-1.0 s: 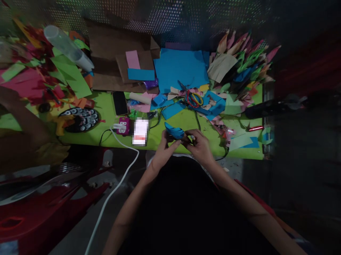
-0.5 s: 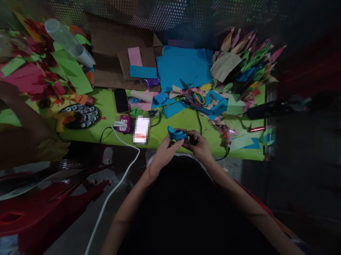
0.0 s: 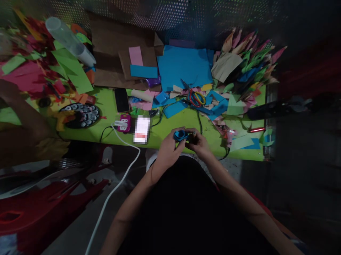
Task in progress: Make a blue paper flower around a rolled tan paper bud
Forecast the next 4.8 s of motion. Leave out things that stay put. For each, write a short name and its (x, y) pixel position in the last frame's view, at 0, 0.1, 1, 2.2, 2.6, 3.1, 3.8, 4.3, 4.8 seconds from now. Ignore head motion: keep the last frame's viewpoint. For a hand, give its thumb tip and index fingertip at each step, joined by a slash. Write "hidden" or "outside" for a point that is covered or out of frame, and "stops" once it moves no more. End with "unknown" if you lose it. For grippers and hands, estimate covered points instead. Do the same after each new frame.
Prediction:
blue paper flower: (180, 135) (180, 135) (179, 134) (184, 136) (187, 136) (185, 134) (182, 132) stops
thin tan stick: hidden (189, 136) (190, 125) stops
right hand: (184, 143)/(184, 134) (187, 142)/(185, 132) (186, 136)/(187, 140) (195, 138)/(193, 141) (192, 138)/(191, 141) (196, 136)/(194, 139) (226, 134)/(234, 132) (228, 137)/(233, 136) (223, 141)/(221, 139)

